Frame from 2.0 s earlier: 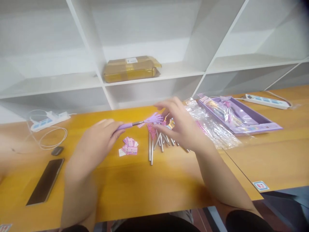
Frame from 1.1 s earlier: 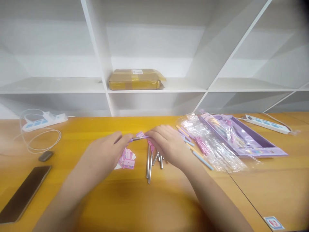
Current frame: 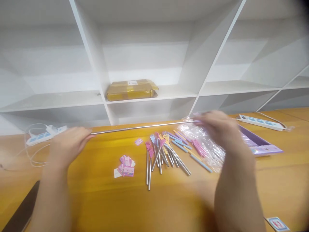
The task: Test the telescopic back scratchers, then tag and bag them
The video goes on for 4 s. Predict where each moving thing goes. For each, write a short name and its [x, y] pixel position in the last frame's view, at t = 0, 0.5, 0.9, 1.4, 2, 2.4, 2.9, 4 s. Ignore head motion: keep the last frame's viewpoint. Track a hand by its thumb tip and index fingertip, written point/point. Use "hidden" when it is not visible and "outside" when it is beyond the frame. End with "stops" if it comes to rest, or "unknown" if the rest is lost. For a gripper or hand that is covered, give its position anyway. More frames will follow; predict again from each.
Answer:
purple telescopic back scratcher: [141, 128] [145, 127] [135, 129] [139, 126] [141, 128] [139, 150] stops
left hand: [97, 135]/[93, 138] [89, 128]/[82, 139] [76, 127]/[67, 142] unknown
right hand: [194, 124]/[189, 127] [203, 117]/[200, 118] [197, 113]/[199, 120] [206, 113]/[213, 119] [204, 117]/[205, 121] [155, 139]/[159, 144] [150, 151]/[156, 150] [144, 153]/[143, 155]

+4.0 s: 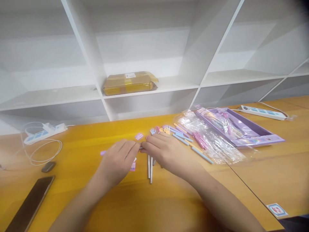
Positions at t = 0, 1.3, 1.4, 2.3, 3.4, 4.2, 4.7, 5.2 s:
purple telescopic back scratcher: [140, 148] [146, 117] [147, 117] [142, 112] [137, 113] [130, 139] stops
left hand: [132, 150]/[139, 148] [90, 126]/[87, 126] [94, 126]/[91, 126] [79, 122]/[69, 124] [71, 122]/[66, 126] [127, 140]/[124, 142] [130, 139]/[126, 140] [131, 140]/[127, 141]
right hand: [145, 149]/[144, 150] [213, 104]/[207, 108] [211, 106]/[206, 108] [211, 105]/[207, 105] [217, 105]/[207, 105] [152, 136]/[145, 139] [148, 138]/[141, 140] [147, 139]/[142, 141]

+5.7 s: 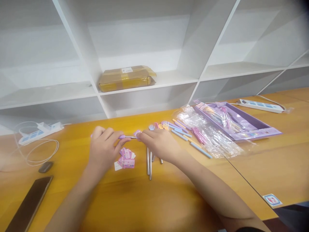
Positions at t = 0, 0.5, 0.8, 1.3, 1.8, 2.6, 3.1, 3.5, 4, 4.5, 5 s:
purple telescopic back scratcher: [127, 137] [121, 117] [126, 112] [127, 113] [132, 113] [129, 140] [131, 137] [142, 148] [144, 152] [146, 157] [154, 151]
clear plastic bag: hidden hidden hidden hidden hidden hidden hidden hidden [223, 135] [160, 145] [153, 153]
left hand: [130, 137]/[125, 138] [44, 125]/[35, 130] [57, 123]/[50, 126] [56, 127]/[46, 129] [59, 126]/[47, 129] [131, 140]/[127, 138] [134, 139]/[131, 139] [145, 147]/[146, 153] [146, 153]/[147, 161] [145, 154]/[154, 155] [156, 168]/[154, 171]
right hand: [142, 138]/[138, 140] [204, 101]/[198, 104] [204, 102]/[198, 102] [206, 102]/[200, 101] [209, 101]/[203, 100] [146, 139]/[140, 138] [143, 139]/[143, 142] [212, 127]/[218, 126] [222, 132]/[221, 132] [161, 146]/[155, 139] [152, 153]/[151, 158]

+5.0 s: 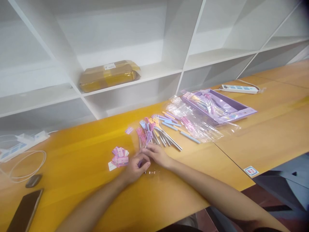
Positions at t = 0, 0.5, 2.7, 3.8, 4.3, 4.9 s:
purple telescopic back scratcher: [145, 147] [153, 149] [147, 150] [148, 148] [149, 149] [146, 151]
clear plastic bag: [144, 148] [118, 142] [131, 141] [130, 139] [131, 141] [131, 142]
left hand: [149, 162]/[147, 165] [127, 141]/[128, 142] [141, 151]/[137, 145] [132, 141]/[135, 142] [136, 144]/[139, 148] [143, 150]/[143, 152]
right hand: [142, 149]/[143, 154] [154, 148]/[150, 152] [145, 150]/[146, 156] [145, 148]/[146, 153] [144, 151]/[145, 154] [144, 158]/[143, 157]

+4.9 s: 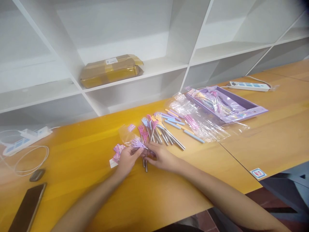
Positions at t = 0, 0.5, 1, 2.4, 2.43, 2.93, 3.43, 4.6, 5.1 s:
purple telescopic back scratcher: [147, 150] [136, 141] [135, 140] [131, 144] [131, 145] [134, 142] [133, 142] [134, 141] [138, 146]
clear plastic bag: [133, 140] [125, 136] [128, 137] [129, 145] [129, 145] [133, 143] [130, 138] [130, 136] [134, 138]
left hand: [144, 148]/[145, 150] [129, 137]/[130, 138] [135, 141]/[137, 144] [146, 160]/[145, 168] [146, 160]/[145, 168] [140, 146]/[144, 153] [141, 150]/[140, 152] [142, 153]/[144, 158] [147, 164]/[152, 163]
right hand: [146, 157]/[144, 155] [146, 150]/[146, 153] [146, 148]/[142, 151] [147, 153]/[146, 152] [147, 153]/[145, 151] [147, 151]/[145, 151] [145, 156]/[141, 155] [145, 159]/[146, 159] [143, 162]/[151, 156]

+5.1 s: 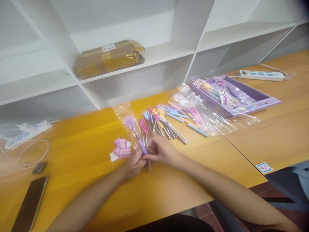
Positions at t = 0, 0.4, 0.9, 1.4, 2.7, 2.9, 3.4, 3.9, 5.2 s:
purple telescopic back scratcher: [139, 140] [137, 138] [142, 136] [142, 136] [155, 151] [151, 160] [149, 171] [149, 180] [139, 180]
clear plastic bag: [134, 132] [132, 130] [139, 129] [139, 129] [155, 144] [149, 153] [147, 166] [144, 174] [137, 177]
left hand: [148, 158]/[153, 157] [148, 153]/[152, 154] [144, 149]/[150, 155] [144, 149]/[148, 157] [151, 160]/[151, 169] [137, 142]/[138, 142] [135, 138]/[137, 134] [122, 140]/[122, 140] [118, 145]/[123, 144]
right hand: [144, 156]/[151, 150] [144, 153]/[158, 152] [145, 151]/[148, 156] [147, 151]/[148, 158] [150, 141]/[154, 149] [144, 156]/[149, 159] [141, 166]/[149, 168] [141, 178]/[148, 175] [134, 126]/[132, 124]

